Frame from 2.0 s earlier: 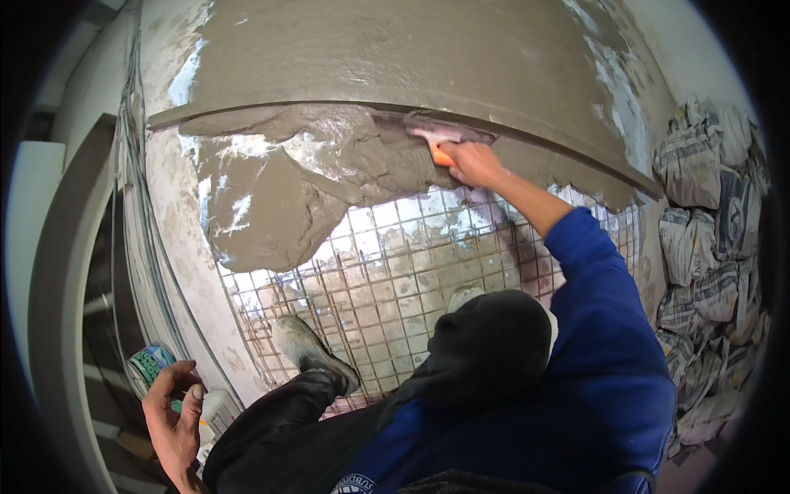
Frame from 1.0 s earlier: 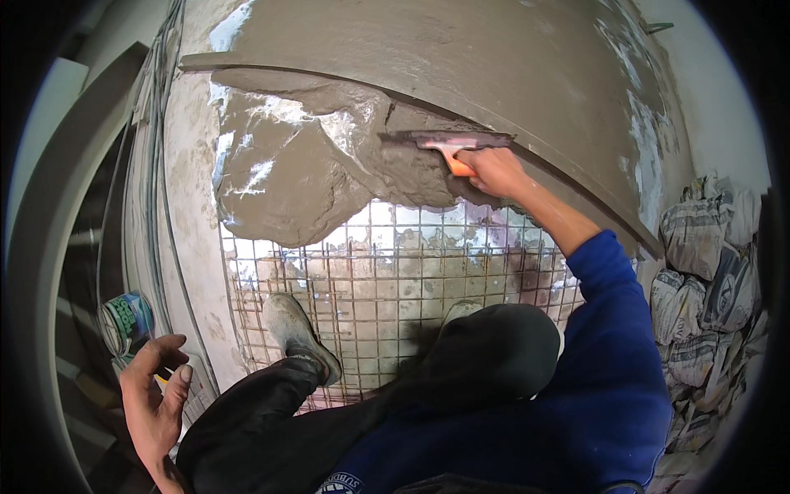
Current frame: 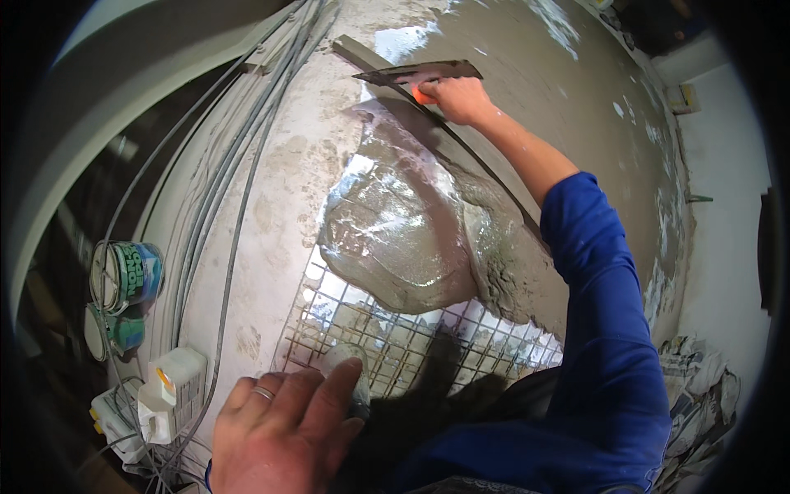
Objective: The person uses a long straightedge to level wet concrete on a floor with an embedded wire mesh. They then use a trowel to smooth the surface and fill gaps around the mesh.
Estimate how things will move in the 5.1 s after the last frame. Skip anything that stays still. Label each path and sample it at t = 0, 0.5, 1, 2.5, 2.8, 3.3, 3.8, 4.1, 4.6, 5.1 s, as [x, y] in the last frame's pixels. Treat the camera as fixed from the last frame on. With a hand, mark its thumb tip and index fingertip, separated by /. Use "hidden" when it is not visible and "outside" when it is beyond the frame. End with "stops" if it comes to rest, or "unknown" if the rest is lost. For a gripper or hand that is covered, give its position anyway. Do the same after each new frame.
steel trowel with orange handle: [417, 78] [372, 61] [466, 139] [567, 214] [479, 143] [558, 281] [550, 262] [547, 314] [536, 317] [533, 259]
left hand: [340, 427]/[349, 366] [281, 421]/[281, 363] [298, 434]/[302, 383] outside/[413, 482] outside/[411, 493] outside/[398, 483] outside/[375, 477] outside/[335, 468] outside/[335, 475] outside/[343, 470]
right hand: [442, 99]/[428, 92] [387, 75]/[390, 75] [503, 149]/[493, 147] [592, 239]/[578, 234] [493, 169]/[490, 165] [580, 302]/[570, 294] [559, 290]/[549, 267] [554, 342]/[549, 323] [545, 345]/[535, 326] [544, 284]/[529, 267]

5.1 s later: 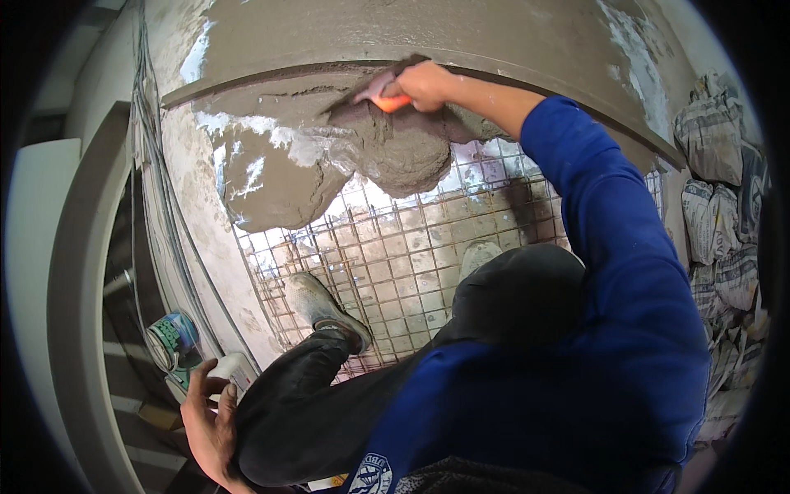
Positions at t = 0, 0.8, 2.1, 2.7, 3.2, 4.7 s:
steel trowel with orange handle: [378, 90] [456, 131] [443, 123] [656, 117] [632, 109] [572, 144]
left hand: [233, 391]/[213, 367] [238, 385]/[213, 365] [234, 344]/[217, 323] [243, 322]/[233, 292] [246, 315]/[233, 283] [246, 299]/[233, 274]
right hand: [415, 100]/[384, 99] [484, 157]/[460, 139] [418, 154]/[420, 136] [600, 163]/[612, 153] [600, 158]/[606, 150] [547, 161]/[553, 145]

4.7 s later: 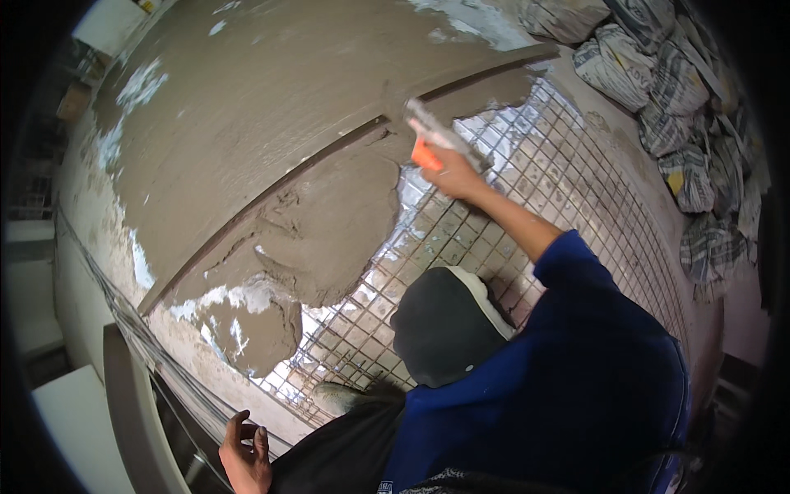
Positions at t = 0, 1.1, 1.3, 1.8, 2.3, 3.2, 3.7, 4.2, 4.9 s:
steel trowel with orange handle: [432, 140] [485, 207] [485, 204] hidden hidden hidden [486, 207] stops
long metal straightedge: [346, 140] [346, 140] [346, 140] [346, 140] [346, 140] [171, 267] [122, 247] hidden hidden
left hand: [264, 428]/[248, 416] [255, 371]/[240, 351] [257, 388]/[240, 369] [231, 395]/[219, 379] [129, 477]/[109, 467] [137, 474]/[138, 480] [149, 476]/[150, 479] [96, 457]/[96, 456] unknown
right hand: [420, 174]/[418, 154] [484, 211]/[480, 211] [498, 190]/[512, 193] [203, 277]/[199, 269] [143, 352]/[150, 342] [167, 288]/[175, 301] [117, 293]/[126, 307] unknown

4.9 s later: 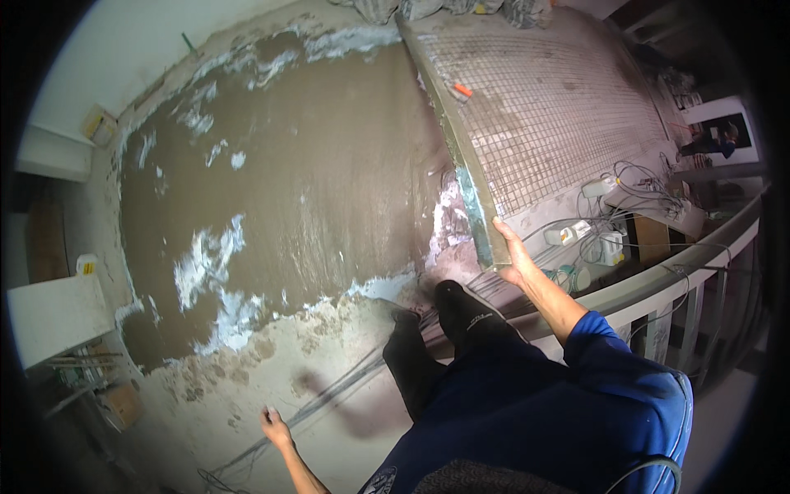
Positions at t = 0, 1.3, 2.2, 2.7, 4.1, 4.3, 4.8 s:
long metal straightedge: [454, 130] [501, 138] [467, 127] [277, 166] [115, 345] [117, 340] [146, 338]
left hand: [275, 410]/[268, 409] [521, 190]/[508, 195] [501, 158]/[491, 166] [402, 199]/[402, 207] [138, 361]/[145, 362] [142, 365]/[147, 365] [165, 358]/[170, 356]
right hand: [497, 217]/[478, 226] [560, 306]/[573, 292] [564, 272]/[571, 254] [533, 316]/[538, 281] [192, 429]/[181, 413] [187, 430]/[179, 417] [197, 414]/[194, 403]

